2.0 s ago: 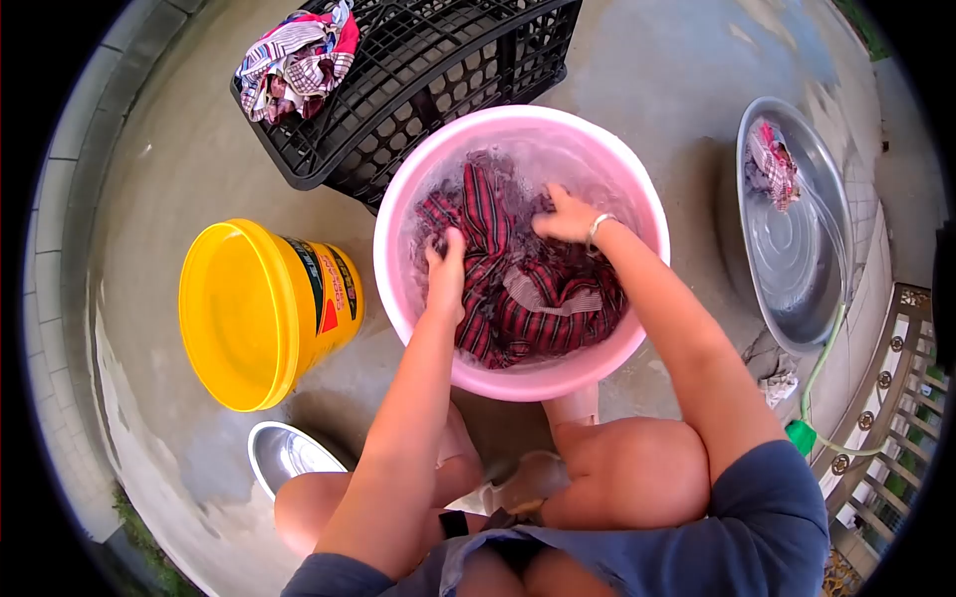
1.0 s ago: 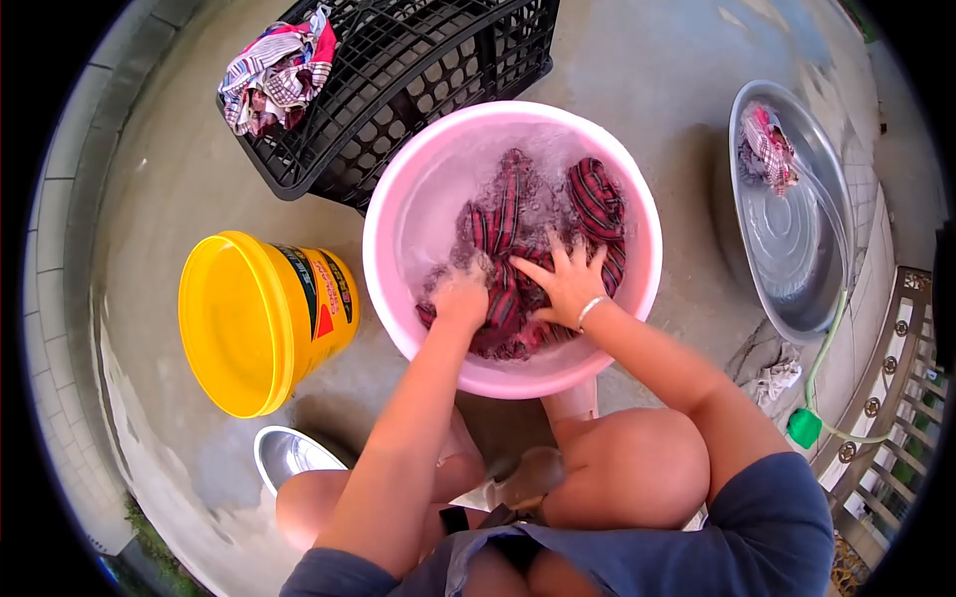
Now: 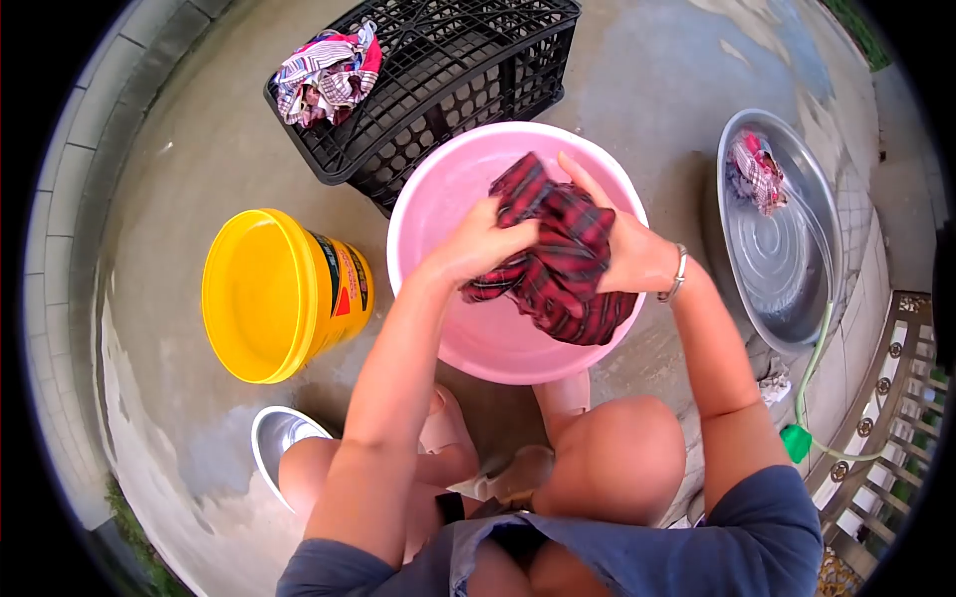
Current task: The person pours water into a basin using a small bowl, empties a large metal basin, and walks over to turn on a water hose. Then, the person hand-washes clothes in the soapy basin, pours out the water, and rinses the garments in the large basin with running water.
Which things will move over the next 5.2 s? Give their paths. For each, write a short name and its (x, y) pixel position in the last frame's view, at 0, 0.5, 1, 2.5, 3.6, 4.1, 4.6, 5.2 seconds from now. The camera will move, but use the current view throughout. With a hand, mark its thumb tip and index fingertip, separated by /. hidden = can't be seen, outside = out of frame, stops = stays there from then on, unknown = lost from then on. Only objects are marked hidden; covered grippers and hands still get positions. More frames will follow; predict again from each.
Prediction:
dark red striped garment: (553, 251) (607, 144) outside outside stops
pink plastic basin: (517, 254) (517, 254) (517, 254) (497, 267) (469, 284) (479, 285) stops
left hand: (538, 213)/(543, 208) (440, 110)/(456, 71) (399, 100)/(420, 104) (370, 272)/(374, 291) (351, 307)/(359, 311) (405, 262)/(396, 269) (512, 197)/(508, 200) (605, 230)/(600, 225)
right hand: (563, 274)/(564, 161) (663, 108)/(689, 46) unknown

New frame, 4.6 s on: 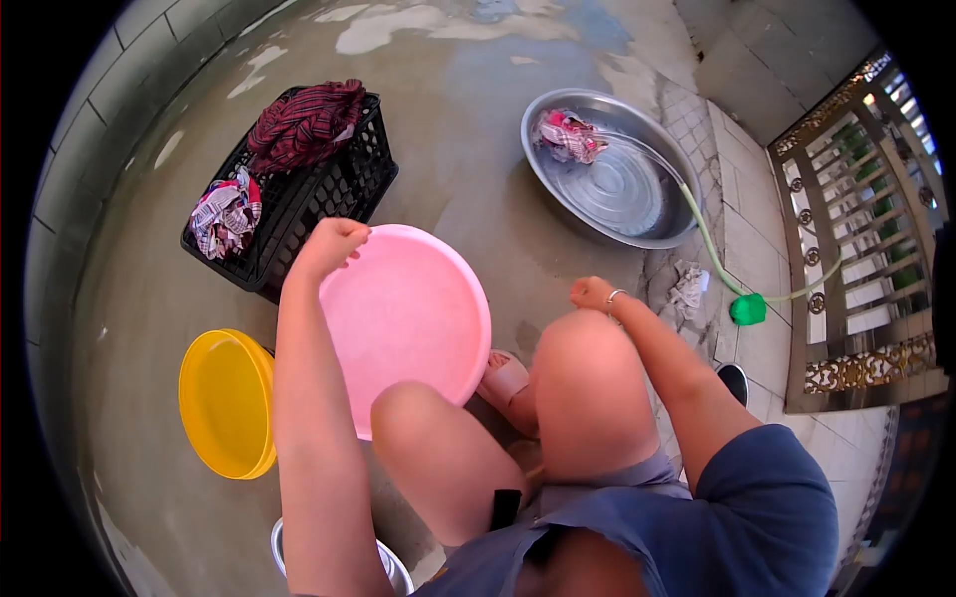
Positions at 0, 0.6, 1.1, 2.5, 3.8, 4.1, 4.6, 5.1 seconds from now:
large metal basin: (611, 169) (611, 169) (612, 173) (604, 227) (594, 229) stops
multicolored patchwork garment: (569, 136) (569, 136) (569, 136) (569, 136) (554, 192) (567, 240) (571, 232) (574, 270)
left hand: (366, 234)/(367, 240) (443, 232)/(440, 232) (566, 214)/(577, 198) (567, 302)/(568, 298) (565, 245)/(560, 254) (546, 230)/(547, 244) (586, 217)/(593, 219) (575, 266)/(565, 263)
right hand: (568, 297)/(574, 299) (640, 316)/(641, 316) (632, 245)/(628, 235) (666, 293)/(673, 282) (581, 233)/(580, 230) (609, 247)/(604, 254) (590, 228)/(591, 237) (605, 227)/(615, 214)

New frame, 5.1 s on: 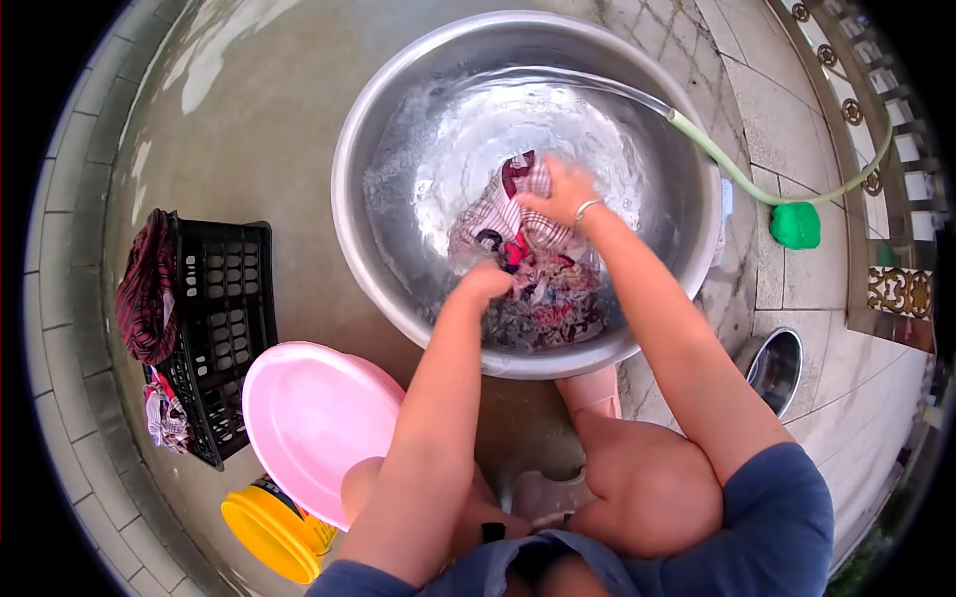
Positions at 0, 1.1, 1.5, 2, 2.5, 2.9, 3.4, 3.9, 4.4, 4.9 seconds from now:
multicolored patchwork garment: (526, 251) (493, 93) (538, 188) (504, 232) (519, 112) (493, 221) (486, 235) (487, 237) (492, 232) (533, 243)
left hand: (512, 271)/(501, 264) (324, 78)/(325, 25) (551, 284)/(548, 264) (487, 265)/(493, 256) (462, 221)/(463, 204) (433, 176)/(420, 166) (512, 213)/(538, 224) (573, 256)/(564, 239) (473, 215)/(520, 224) (552, 276)/(562, 273)
right hand: (538, 191)/(551, 157) (677, 55)/(657, 29) (591, 250)/(585, 214) (497, 313)/(508, 277) outside (627, 185)/(629, 181) (554, 217)/(570, 207) (562, 194)/(574, 190) (522, 269)/(542, 259) (545, 204)/(554, 193)

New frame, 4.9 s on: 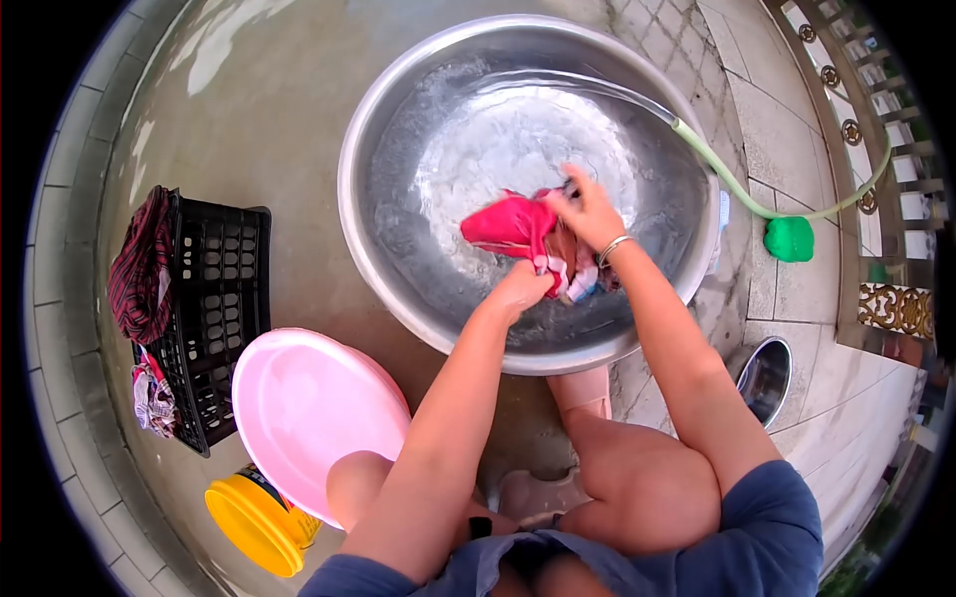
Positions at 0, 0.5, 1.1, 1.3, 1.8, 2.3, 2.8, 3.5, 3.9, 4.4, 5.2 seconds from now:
multicolored patchwork garment: (538, 239) (531, 269) (519, 217) (537, 219) (538, 249) (568, 226) (582, 280) (552, 250) (528, 224) (536, 243) (539, 257)
left hand: (552, 274)/(561, 272) (501, 224)/(525, 229) (411, 213)/(418, 227) (429, 223)/(421, 225) (472, 230)/(520, 249) (495, 263)/(524, 240) (524, 288)/(567, 269) (555, 258)/(550, 251) (453, 220)/(469, 223) (514, 218)/(533, 214) (487, 218)/(508, 212)
right hand: (549, 203)/(557, 194) (493, 254)/(497, 240) (584, 221)/(607, 174) (540, 242)/(541, 188) (562, 318)/(556, 309) (628, 182)/(608, 158) (614, 202)/(593, 196) (559, 213)/(559, 208) (589, 229)/(603, 228) (524, 223)/(539, 226) (490, 236)/(510, 232)

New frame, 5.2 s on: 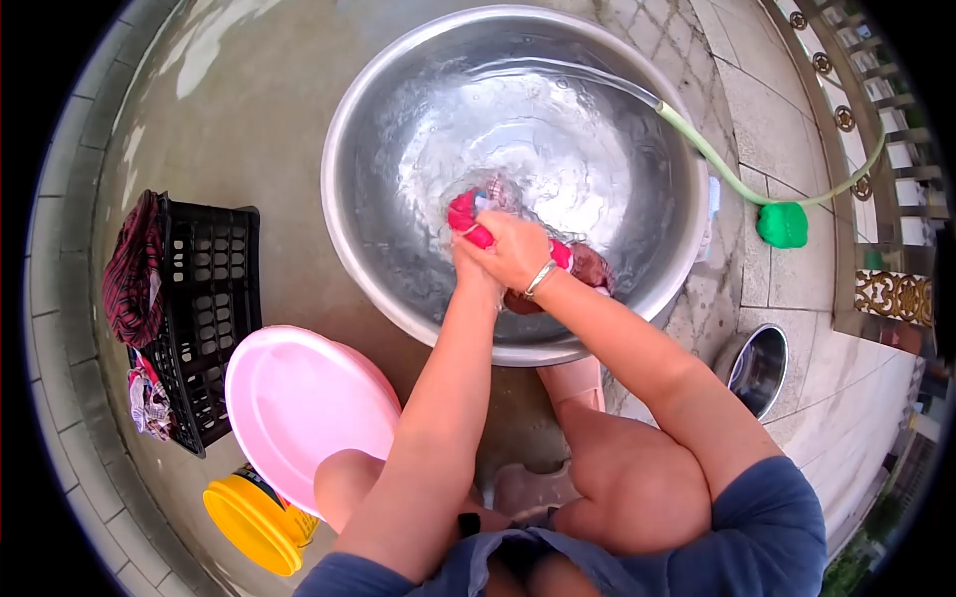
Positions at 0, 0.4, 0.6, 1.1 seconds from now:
multicolored patchwork garment: (523, 246) (532, 276) (509, 238) (526, 228)
left hand: (470, 209)/(491, 202) (502, 233)/(502, 230) (394, 201)/(389, 201) (462, 247)/(459, 222)
right hand: (471, 226)/(492, 222) (519, 235)/(534, 221) (611, 167)/(618, 175) (536, 251)/(534, 194)

